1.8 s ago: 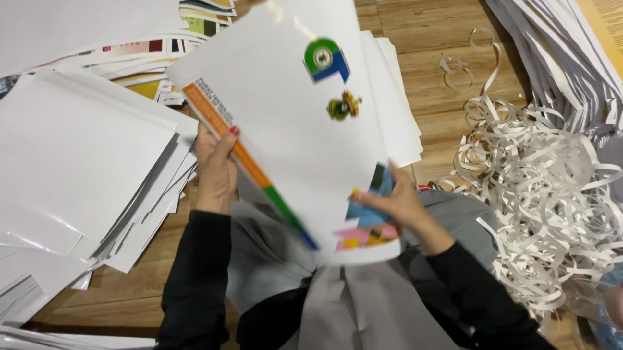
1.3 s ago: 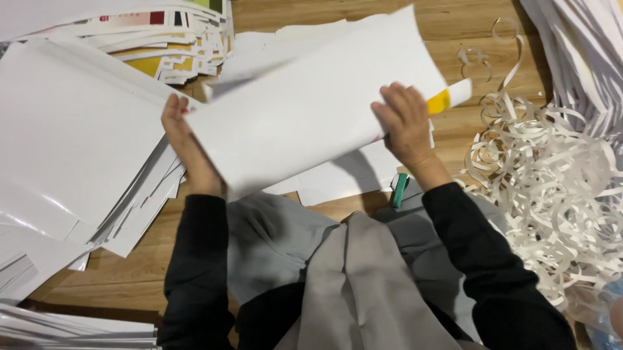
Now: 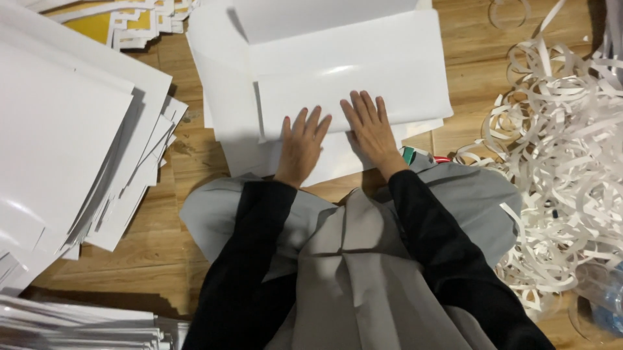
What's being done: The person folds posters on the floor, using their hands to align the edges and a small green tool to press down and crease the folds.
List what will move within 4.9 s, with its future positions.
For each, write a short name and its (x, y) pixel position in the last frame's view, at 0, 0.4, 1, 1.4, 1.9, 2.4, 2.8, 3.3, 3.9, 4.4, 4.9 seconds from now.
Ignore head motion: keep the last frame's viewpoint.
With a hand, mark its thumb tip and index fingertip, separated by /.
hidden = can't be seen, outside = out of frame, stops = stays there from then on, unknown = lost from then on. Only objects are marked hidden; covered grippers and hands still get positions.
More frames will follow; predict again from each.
white poster with colorful printed front: (336, 63) (337, 64) (336, 65) (338, 65) (339, 64) (341, 51) (339, 55) (338, 58) (337, 60) (341, 60) (333, 60)
left hand: (320, 152)/(328, 118) (312, 136)/(314, 105) (322, 144)/(313, 113) (325, 143)/(314, 113) (324, 138)/(313, 112) (325, 141)/(314, 113) (353, 148)/(350, 115) (367, 164)/(353, 115) (329, 166)/(288, 141) (338, 176)/(319, 135) (344, 177)/(315, 136)
right hand: (350, 133)/(341, 104) (342, 130)/(338, 98) (340, 137)/(339, 107) (341, 138)/(339, 108) (327, 150)/(330, 118) (375, 127)/(387, 98) (371, 129)/(385, 97) (362, 153)/(384, 122) (377, 143)/(411, 119) (321, 168)/(332, 133) (383, 146)/(410, 120)

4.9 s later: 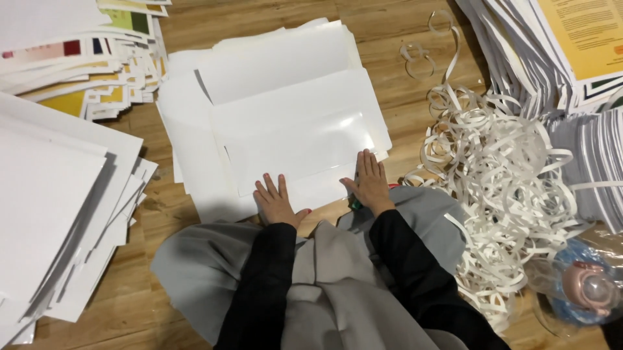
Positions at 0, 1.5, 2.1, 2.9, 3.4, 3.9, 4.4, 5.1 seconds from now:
left hand: (310, 211)/(279, 176) (281, 220)/(256, 187) (284, 224)/(255, 188) (279, 221)/(254, 187) (266, 206)/(261, 189) (270, 212)/(258, 188) (311, 216)/(294, 182) (299, 213)/(272, 186)
right hand: (340, 179)/(359, 154) (340, 178)/(359, 153) (340, 179)/(362, 154) (302, 203)/(315, 166) (338, 186)/(356, 159) (338, 183)/(360, 158) (329, 187)/(346, 161) (338, 185)/(357, 163)

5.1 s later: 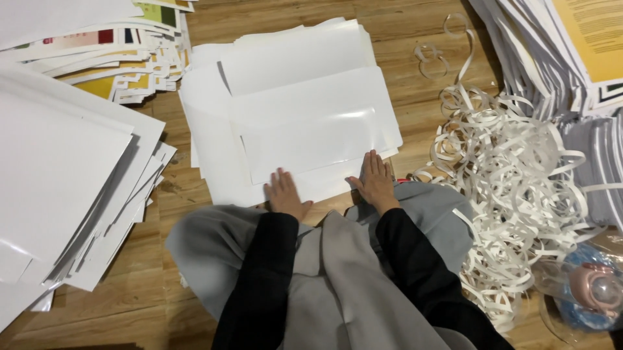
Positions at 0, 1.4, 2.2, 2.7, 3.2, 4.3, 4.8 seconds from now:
left hand: (309, 202)/(285, 175) (298, 196)/(292, 171) (267, 195)/(257, 182) (279, 199)/(256, 174) (299, 206)/(287, 172) (301, 213)/(291, 181) (307, 204)/(299, 174)
right hand: (349, 176)/(368, 156) (329, 179)/(348, 153) (351, 170)/(375, 149) (352, 167)/(371, 145) (342, 180)/(351, 153) (340, 185)/(350, 159) (348, 177)/(357, 154)

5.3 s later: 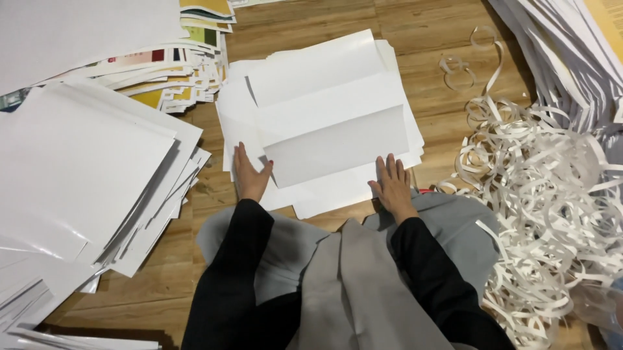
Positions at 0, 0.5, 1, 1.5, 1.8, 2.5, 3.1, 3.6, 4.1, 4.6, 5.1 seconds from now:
white poster with colorful printed front: (323, 112) (324, 116) (314, 117) (315, 108) (312, 106) (309, 102) (310, 104) (309, 108) (304, 99) (308, 95) (303, 95)
small green creasing tool: (383, 189) (383, 189) (383, 189) (392, 186) (396, 186) (304, 152) (387, 101) (295, 168) (357, 169) (419, 170) (409, 169)
left hand: (273, 164)/(241, 144) (288, 173)/(279, 163) (286, 172)/(281, 173) (292, 171)/(266, 158) (334, 181)/(340, 157) (294, 168)/(309, 148) (294, 169)/(311, 141) (289, 157)/(312, 141) (293, 156)/(308, 140) (298, 171)/(307, 147) (282, 148)/(293, 133)
right hand: (370, 180)/(380, 159) (371, 181)/(389, 158) (384, 180)/(408, 158) (380, 191)/(402, 181) (396, 189)/(411, 179) (307, 170)/(302, 162) (396, 113)/(391, 103) (300, 179)/(295, 173) (299, 211)/(292, 203) (426, 177)/(430, 167) (409, 172)/(411, 163)

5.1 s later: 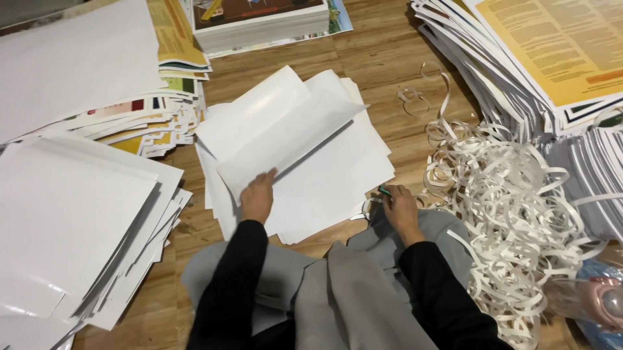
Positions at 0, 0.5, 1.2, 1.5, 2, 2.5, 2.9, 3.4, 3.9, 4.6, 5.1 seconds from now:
white poster with colorful printed front: (280, 136) (325, 109) (301, 135) (240, 109) (291, 158) (293, 145) (291, 151) stops
small green creasing tool: (386, 193) hidden hidden hidden (395, 194) (395, 194) (395, 194) (396, 197) (367, 182) (342, 152) (356, 141)
left hand: (265, 187)/(274, 171) (228, 190)/(236, 170) (273, 209)/(270, 191) (196, 188)/(178, 185) (247, 195)/(242, 183) (286, 198)/(285, 194) (293, 200)/(295, 178) (290, 200)/(299, 184) (280, 191)/(261, 179) (273, 185)/(266, 187) (273, 187)/(266, 188)
right hand: (386, 197)/(386, 188) (393, 182)/(401, 158) (341, 202)/(347, 197) (333, 155)/(310, 143) (337, 203)/(336, 189) (319, 184)/(317, 164) (304, 185)/(306, 167) (399, 207)/(406, 193) (369, 191)/(370, 183) (353, 159)/(346, 152) (359, 150)/(357, 140)

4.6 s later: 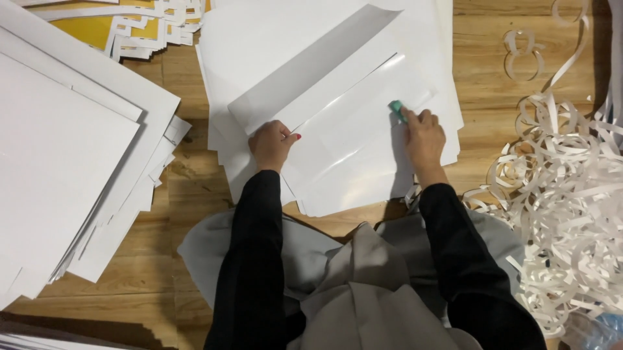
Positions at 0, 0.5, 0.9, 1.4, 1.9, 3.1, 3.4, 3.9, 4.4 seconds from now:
white poster with colorful printed front: (326, 97) (325, 98) (324, 99) (326, 95) (330, 102) (342, 126) (353, 144) (341, 124) (350, 123)
small green creasing tool: (398, 111) (422, 99) (298, 192) (291, 212) (415, 107) hidden hidden (468, 181) (468, 181)
left hand: (298, 137)/(288, 137) (297, 138)/(287, 137) (296, 137)/(288, 136) (298, 136)/(289, 135) (298, 139)/(286, 138) (310, 206)/(323, 202) (293, 221)/(307, 219) (284, 192)/(288, 191) (346, 221)/(348, 207)
right hand: (409, 125)/(405, 113) (422, 113)/(425, 99) (313, 202)/(305, 190) (298, 217)/(288, 207) (418, 125)/(413, 113) (450, 185)/(480, 168) (449, 193)/(502, 171) (441, 191)/(467, 171) (424, 195)/(433, 173)

